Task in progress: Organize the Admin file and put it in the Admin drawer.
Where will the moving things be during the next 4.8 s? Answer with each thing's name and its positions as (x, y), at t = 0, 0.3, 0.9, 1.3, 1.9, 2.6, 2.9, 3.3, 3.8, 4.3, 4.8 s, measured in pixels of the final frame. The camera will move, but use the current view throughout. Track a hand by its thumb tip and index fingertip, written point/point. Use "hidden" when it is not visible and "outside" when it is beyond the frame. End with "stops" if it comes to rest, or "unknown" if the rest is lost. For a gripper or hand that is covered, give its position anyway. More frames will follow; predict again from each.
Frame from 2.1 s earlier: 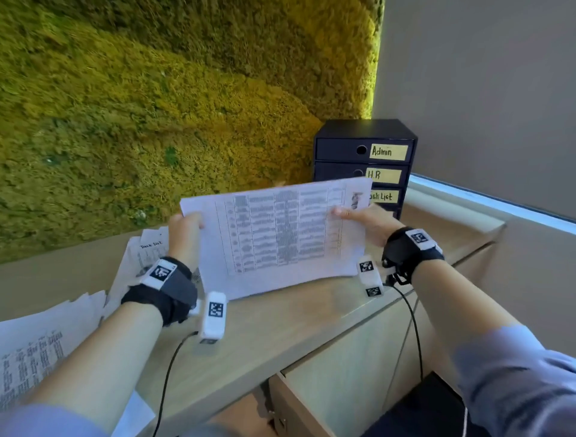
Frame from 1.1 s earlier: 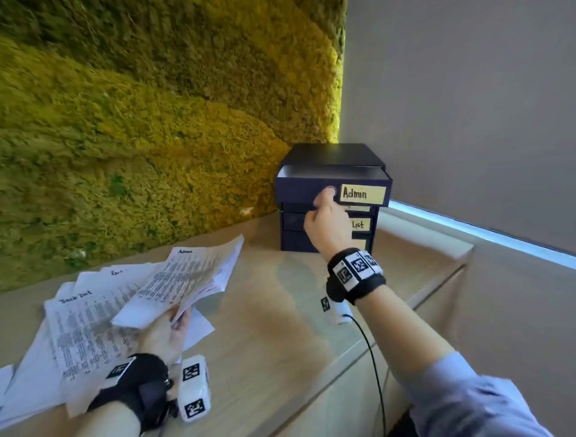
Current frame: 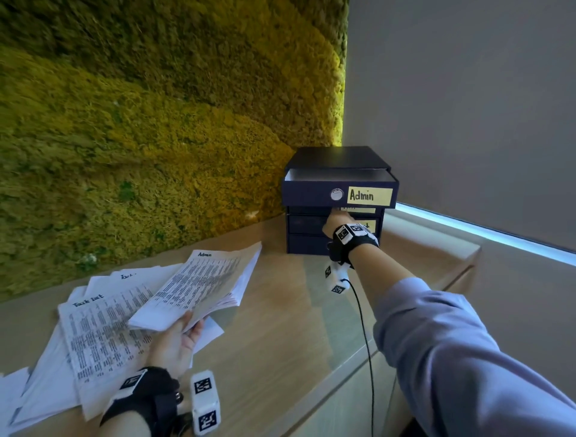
Admin paper stack: (200, 285) (201, 284) (201, 283) (202, 285) (203, 282) (204, 279) (207, 252) (218, 212) (252, 253) (259, 244) (262, 237)
navy drawer labeled HR: (334, 211) (334, 218) (338, 224) stops
navy drawer labeled Task List: (315, 224) (315, 224) (327, 241) (345, 242) stops
navy drawer labeled IT: (313, 245) (313, 245) (313, 245) (316, 248) (320, 253) (328, 275) (344, 280) stops
left hand: (190, 311)/(195, 309) (189, 311)/(195, 308) (190, 310)/(194, 305) (192, 310)/(194, 304) (188, 311)/(192, 306) (191, 311)/(195, 304) (182, 300)/(186, 292) (144, 295)/(151, 272) (185, 254)/(188, 241) (196, 218)/(200, 196) (237, 277)/(232, 281)
right hand: (329, 227)/(334, 221) (332, 239)/(337, 218) (332, 269)/(322, 249) (315, 284)/(321, 278) (327, 287)/(321, 269) (309, 305)/(325, 294) (279, 271)/(302, 292) (253, 244)/(245, 231) (281, 249)/(278, 239) (287, 223)/(286, 213) (303, 279)/(302, 277)

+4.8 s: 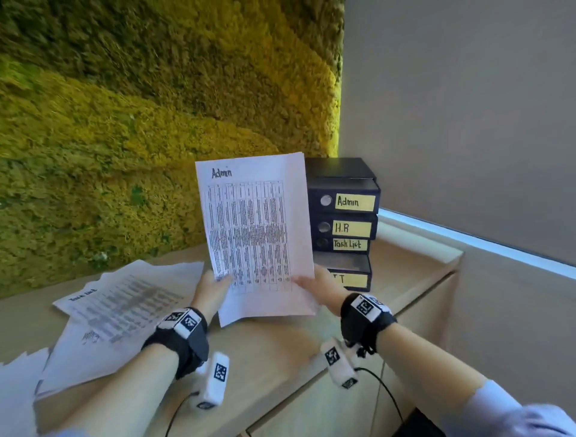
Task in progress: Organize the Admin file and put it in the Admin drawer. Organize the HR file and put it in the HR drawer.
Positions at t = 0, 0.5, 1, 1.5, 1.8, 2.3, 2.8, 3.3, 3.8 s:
Admin paper stack: (258, 236) (335, 160) (323, 183) (315, 182) hidden hidden hidden hidden hidden
HR paper stack: (18, 392) (18, 392) (18, 392) (18, 392) (18, 392) (18, 392) outside outside outside
navy drawer labeled Admin: (329, 201) (329, 201) (329, 201) (328, 197) (328, 184) (275, 208) stops
left hand: (235, 272)/(230, 276) (280, 167)/(294, 166) (290, 186)/(284, 177) (299, 211)/(288, 179) (282, 218)/(272, 197) (88, 330)/(69, 326) outside outside outside
right hand: (294, 274)/(293, 273) (387, 157)/(374, 157) (357, 178)/(357, 179) (342, 188)/(331, 184) (332, 185)/(337, 175) (168, 294)/(173, 285) (119, 372)/(134, 359) outside (9, 290)/(18, 263)

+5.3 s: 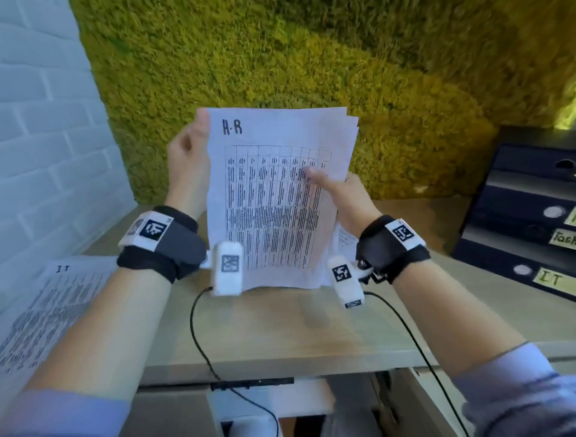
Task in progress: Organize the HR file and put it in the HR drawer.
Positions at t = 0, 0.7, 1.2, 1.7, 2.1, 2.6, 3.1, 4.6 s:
HR paper stack: (275, 198) (270, 215) (291, 199) (326, 189) (304, 195) (309, 243) (306, 239) (515, 169)
left hand: (202, 110)/(204, 142) (209, 139)/(221, 142) (231, 118)/(234, 136) (227, 191)/(257, 193) (243, 212)/(245, 192) (224, 216)/(220, 213) (230, 207)/(233, 204) (471, 185)/(470, 167)
right hand: (307, 173)/(306, 169) (318, 205)/(311, 197) (323, 167)/(323, 165) (374, 199)/(367, 200) (389, 215)/(383, 204) (374, 218)/(372, 205) (367, 205)/(360, 204) outside

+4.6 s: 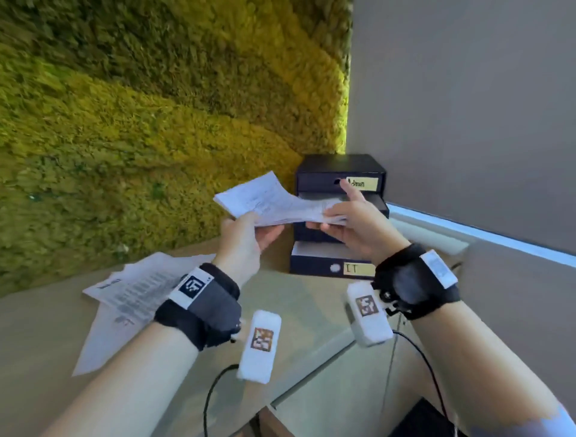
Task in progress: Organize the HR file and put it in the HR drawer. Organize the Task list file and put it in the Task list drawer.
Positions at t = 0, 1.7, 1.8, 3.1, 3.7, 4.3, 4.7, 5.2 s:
Task list paper stack: (115, 341) (115, 341) (154, 266) (126, 297) (110, 270) (120, 256) (129, 245) (142, 248)
left hand: (261, 219)/(260, 202) (112, 317)/(106, 328) (113, 327)/(108, 332) (128, 307)/(104, 278) (68, 183)/(57, 185) (52, 179)/(41, 191) (65, 171)/(49, 176) (61, 178)/(60, 179)
right hand: (327, 210)/(341, 185) (259, 240)/(259, 241) (223, 265)/(231, 258) (206, 277)/(206, 283) (162, 207)/(164, 193) (179, 204)/(181, 196) (180, 191)/(184, 187) (179, 215)/(186, 202)

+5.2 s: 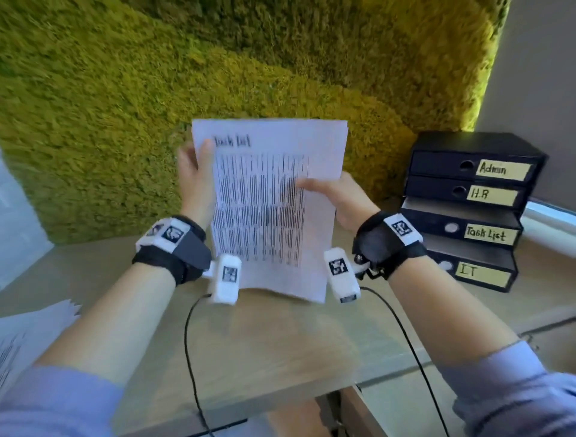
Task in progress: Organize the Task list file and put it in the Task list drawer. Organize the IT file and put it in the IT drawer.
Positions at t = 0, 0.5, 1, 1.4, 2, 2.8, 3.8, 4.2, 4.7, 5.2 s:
Task list paper stack: (270, 209) (272, 223) (287, 224) (354, 200) (484, 205) (443, 212) stops
IT paper stack: (25, 338) (25, 338) (25, 338) hidden hidden hidden outside outside (101, 377) (110, 373)
left hand: (209, 139)/(205, 140) (217, 195)/(226, 188) (244, 246)/(250, 239) (325, 222)/(308, 218) (421, 208)/(425, 201) (285, 204)/(289, 202) (40, 347)/(3, 374) (56, 366)/(29, 368) (161, 346)/(180, 295) (145, 322)/(115, 317)
right hand: (295, 184)/(300, 172) (293, 216)/(297, 203) (309, 256)/(313, 250) (399, 241)/(395, 238) outside/(545, 214) (465, 199)/(465, 199) (81, 370)/(90, 356) (162, 330)/(173, 311) (225, 323)/(226, 292) (223, 339)/(229, 285)

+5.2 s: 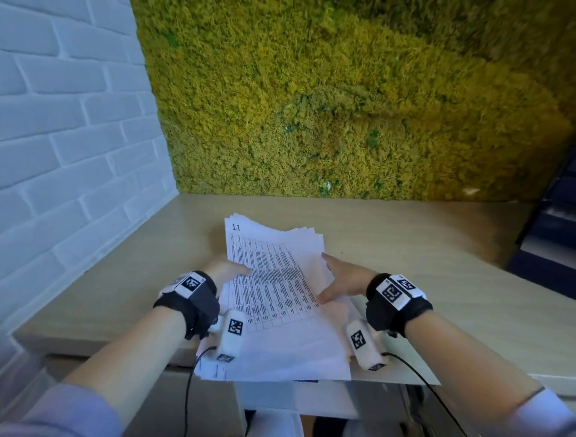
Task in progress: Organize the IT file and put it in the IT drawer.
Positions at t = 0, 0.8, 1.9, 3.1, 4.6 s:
IT paper stack: (275, 296) (330, 197) (354, 200) (331, 241) (337, 230)
left hand: (254, 269)/(229, 259) (277, 132)/(267, 128) (283, 196)/(274, 215) (252, 215)/(251, 210) (275, 198)/(273, 205)
right hand: (319, 302)/(325, 255) (366, 160)/(360, 153) (403, 194)/(405, 192) (406, 208)/(416, 193) (426, 214)/(440, 212)

